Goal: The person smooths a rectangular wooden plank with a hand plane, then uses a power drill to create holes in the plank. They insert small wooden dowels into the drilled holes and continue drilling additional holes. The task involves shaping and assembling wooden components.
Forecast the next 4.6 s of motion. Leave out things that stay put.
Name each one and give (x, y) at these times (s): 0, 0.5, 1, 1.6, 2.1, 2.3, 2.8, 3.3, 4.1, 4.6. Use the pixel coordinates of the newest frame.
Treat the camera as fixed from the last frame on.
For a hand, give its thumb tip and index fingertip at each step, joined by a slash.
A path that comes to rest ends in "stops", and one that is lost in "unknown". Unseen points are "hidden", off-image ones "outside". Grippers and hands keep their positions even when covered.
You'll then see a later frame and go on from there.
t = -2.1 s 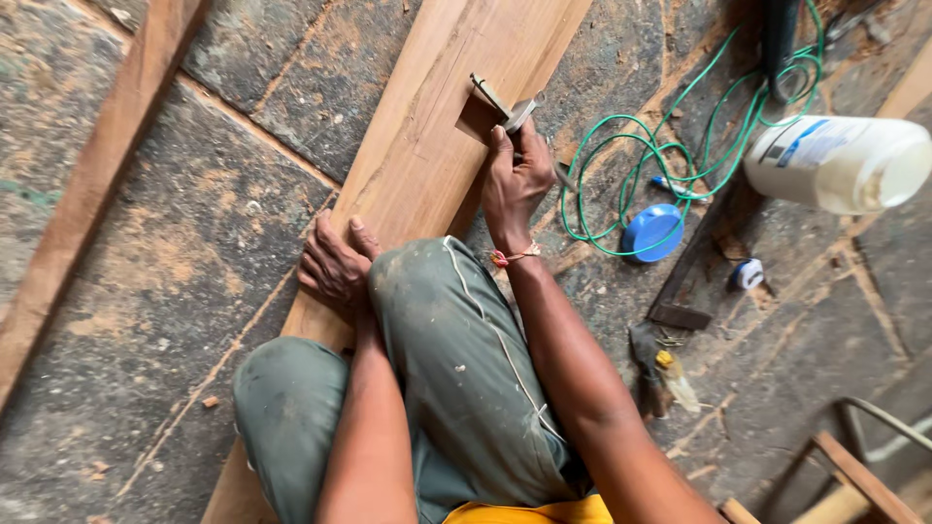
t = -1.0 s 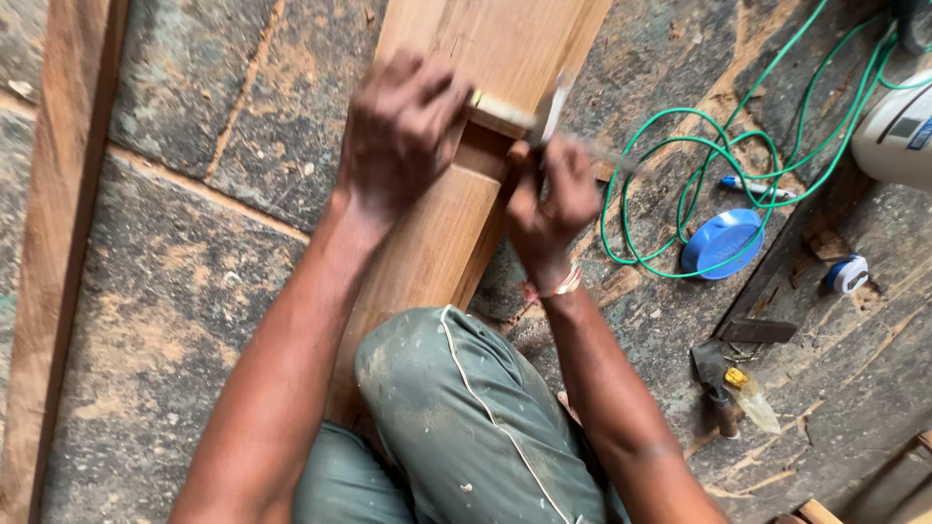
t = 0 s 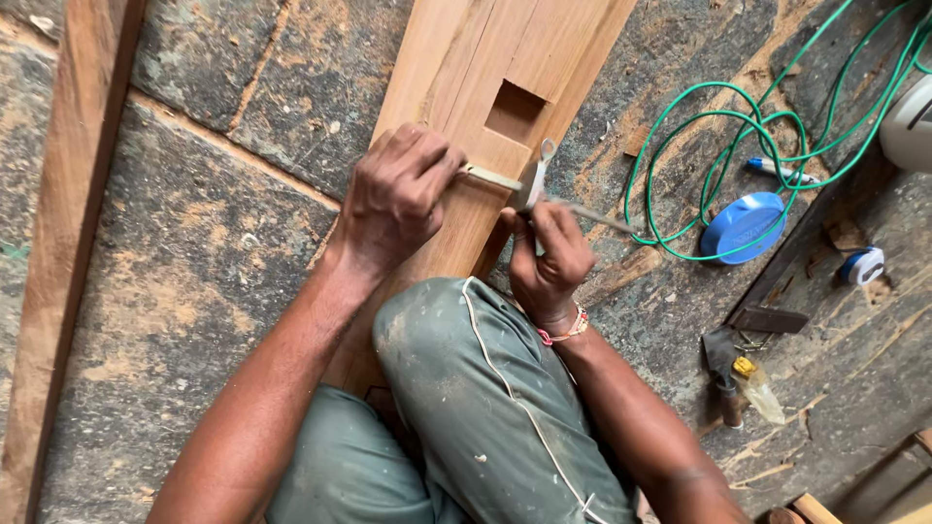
metal marking gauge: (532, 186) (531, 193) (523, 208) (538, 181) (600, 248) (645, 366) outside outside (465, 343) (447, 359)
left hand: (443, 167)/(450, 160) (444, 171)/(452, 161) (451, 171)/(454, 165) (441, 147)/(461, 141) (143, 399)/(107, 396) unknown
right hand: (509, 213)/(525, 206) (510, 214)/(527, 222) (507, 217)/(524, 228) (524, 198)/(536, 195) (576, 267)/(590, 271) (619, 385)/(640, 382) outside outside (454, 352)/(465, 341) (433, 364)/(454, 355)

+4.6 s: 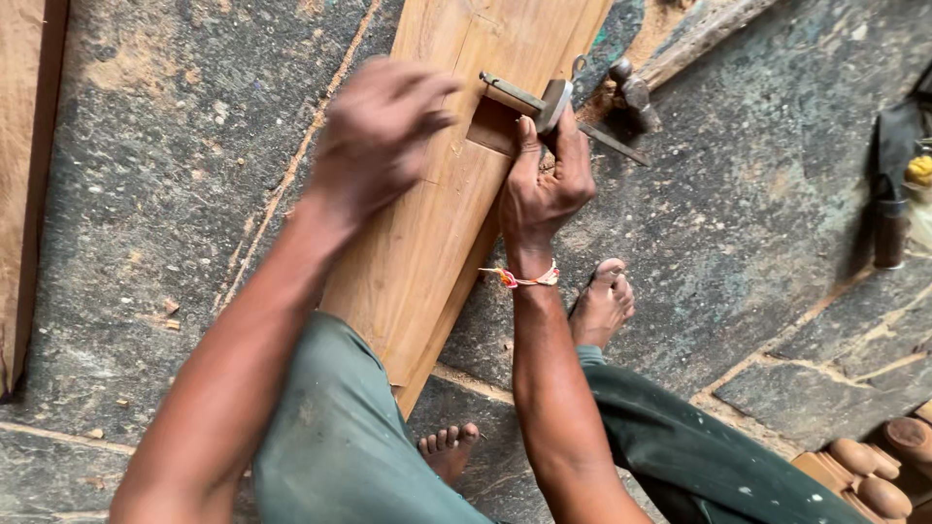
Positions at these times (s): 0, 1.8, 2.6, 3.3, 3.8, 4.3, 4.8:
metal marking gauge: (552, 106) (577, 44) (522, 168) (507, 208) (609, 133) (589, 190) (569, 247)
right hand: (530, 120)/(564, 93) (566, 62)/(580, 44) (504, 190)/(522, 178) (488, 214)/(510, 204) (598, 143)/(621, 133) unknown

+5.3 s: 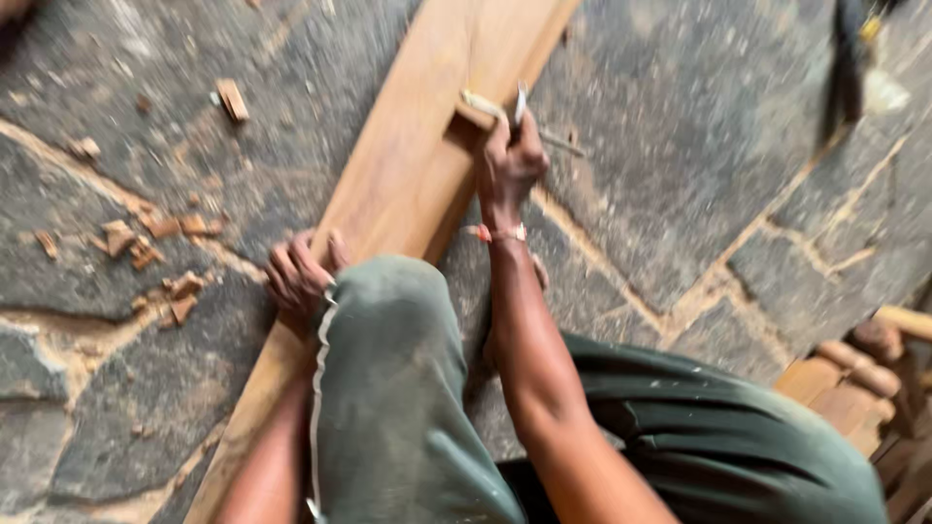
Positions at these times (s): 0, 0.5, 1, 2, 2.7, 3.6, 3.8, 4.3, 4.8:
metal marking gauge: (517, 114) (491, 124) (495, 138) (513, 100) (491, 143) (459, 182) (472, 167) (471, 173) (485, 145)
left hand: (320, 237)/(300, 244) (407, 93)/(415, 72) (438, 113)/(444, 102) (452, 80)/(459, 75) (423, 120)/(430, 110) (394, 162)/(398, 162) (399, 165)/(403, 164) (399, 172)/(395, 169) (392, 156)/(386, 135)
right hand: (506, 115)/(517, 104) (475, 134)/(500, 112) (478, 150)/(504, 128) (497, 123)/(517, 100) (474, 161)/(498, 142) (445, 196)/(467, 175) (457, 191)/(471, 177) (463, 180)/(475, 167) (475, 166)/(489, 146)

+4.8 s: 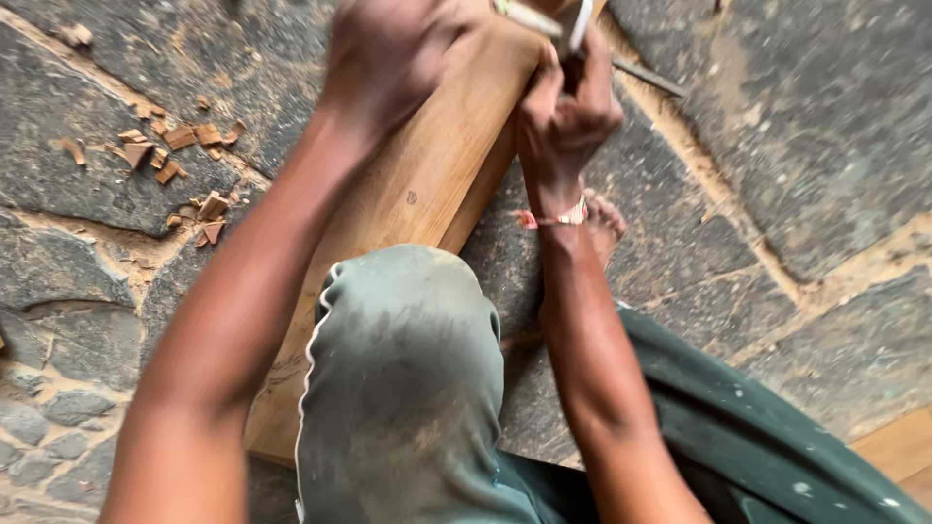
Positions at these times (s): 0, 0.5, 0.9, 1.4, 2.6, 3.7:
metal marking gauge: (578, 26) outside outside outside (539, 22) (549, 22)
left hand: (442, 47)/(432, 13) (310, 310)/(287, 304) (258, 429)/(266, 441) (250, 376)/(261, 388) outside outside
right hand: (560, 61)/(583, 28) (723, 22)/(736, 8) (752, 9)/(740, 7) (672, 19)/(698, 1) (511, 44)/(551, 0) (506, 54)/(535, 36)

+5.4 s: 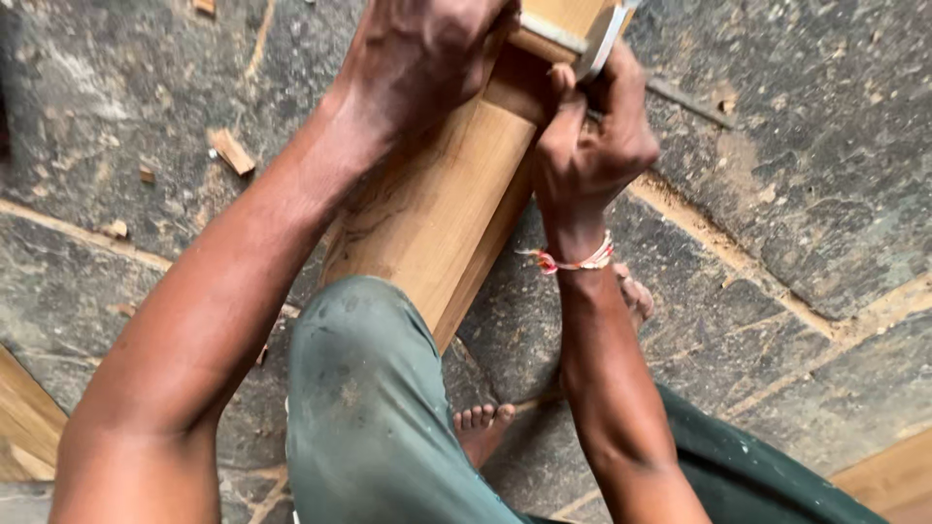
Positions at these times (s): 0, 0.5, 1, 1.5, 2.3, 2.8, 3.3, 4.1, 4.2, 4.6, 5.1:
metal marking gauge: (601, 42) (616, 15) outside outside outside stops
left hand: (482, 23)/(486, 25) (488, 7)/(483, 10) outside (480, 39)/outside (452, 76)/outside (405, 310)/(305, 259) unknown
right hand: (581, 69)/(598, 46) (590, 25)/(610, 3) (623, 4)/outside outside (928, 251)/outside outside outside unknown

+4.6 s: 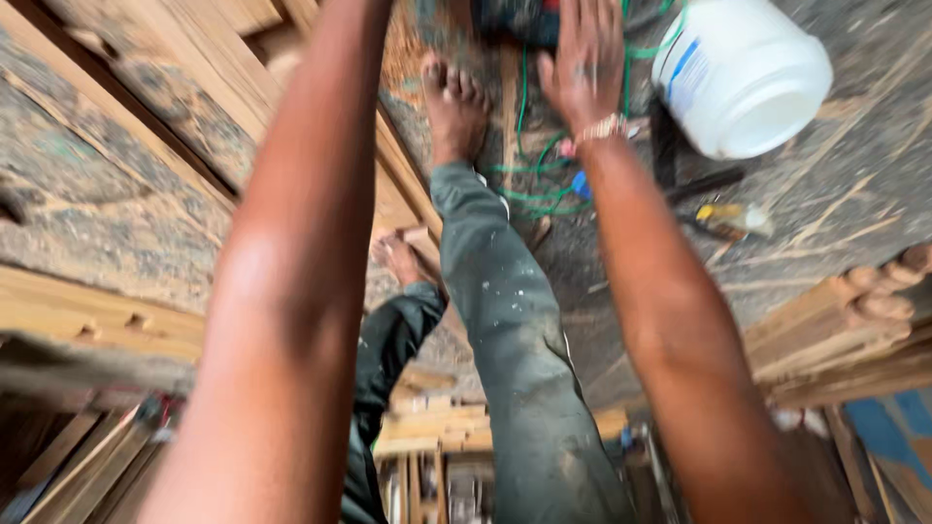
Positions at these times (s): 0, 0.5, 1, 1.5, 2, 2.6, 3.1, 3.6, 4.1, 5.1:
teal power drill with green cord: (510, 17) (496, 17) (460, 94) (337, 266) (318, 300) (301, 321) (222, 298) (234, 287) (331, 305) (317, 329)
small wooden strip with holes: hidden hidden (229, 80) (265, 93) (252, 82) stops
thin drill bit: hidden hidden hidden hidden hidden hidden hidden hidden (462, 115) (376, 107)
right hand: (545, 63)/(567, 0) (527, 72)/(539, 18) (504, 149)/(518, 115) (377, 331)/(392, 292) (426, 289)/(439, 276) (660, 219)/(661, 214) unknown

